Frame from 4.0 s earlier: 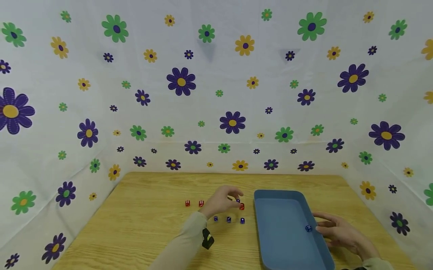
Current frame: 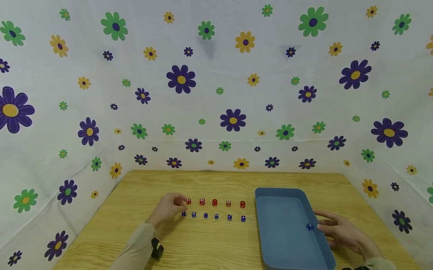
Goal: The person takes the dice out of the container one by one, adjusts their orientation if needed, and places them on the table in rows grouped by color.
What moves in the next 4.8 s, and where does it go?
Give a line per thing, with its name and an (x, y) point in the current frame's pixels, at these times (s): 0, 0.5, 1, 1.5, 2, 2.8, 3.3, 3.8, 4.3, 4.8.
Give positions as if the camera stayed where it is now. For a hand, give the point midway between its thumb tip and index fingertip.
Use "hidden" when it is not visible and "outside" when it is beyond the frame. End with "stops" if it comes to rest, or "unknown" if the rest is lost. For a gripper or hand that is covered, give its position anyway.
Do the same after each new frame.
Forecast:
left hand: (183, 200) (199, 197) (224, 196) (245, 196) (261, 192) (290, 197) (300, 210) (299, 218) stops

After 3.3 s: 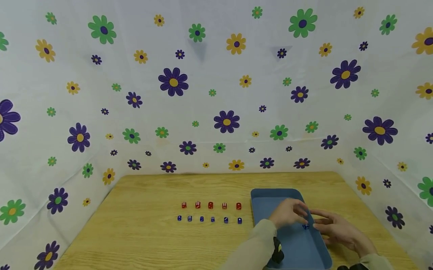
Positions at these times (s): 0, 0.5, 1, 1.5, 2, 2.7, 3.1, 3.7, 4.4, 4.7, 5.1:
small blue die: (305, 226) (306, 225) (305, 224) (307, 223) (300, 216) (272, 205) (249, 202) (222, 200) (193, 203) (184, 203) (175, 205)
left hand: (296, 210) (295, 217) (295, 219) (296, 218) (290, 209) (265, 200) (243, 196) (218, 194) (190, 196) (182, 196) (173, 199)

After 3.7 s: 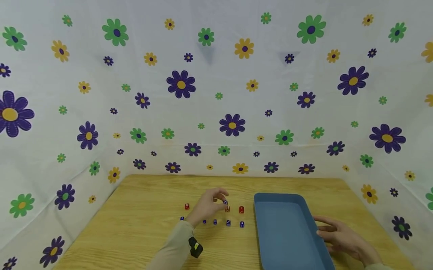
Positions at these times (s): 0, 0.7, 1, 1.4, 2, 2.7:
small blue die: (225, 202) (196, 204) (188, 204) (178, 206) (172, 216) (170, 217)
left hand: (221, 196) (193, 197) (186, 197) (176, 200) (170, 210) (169, 210)

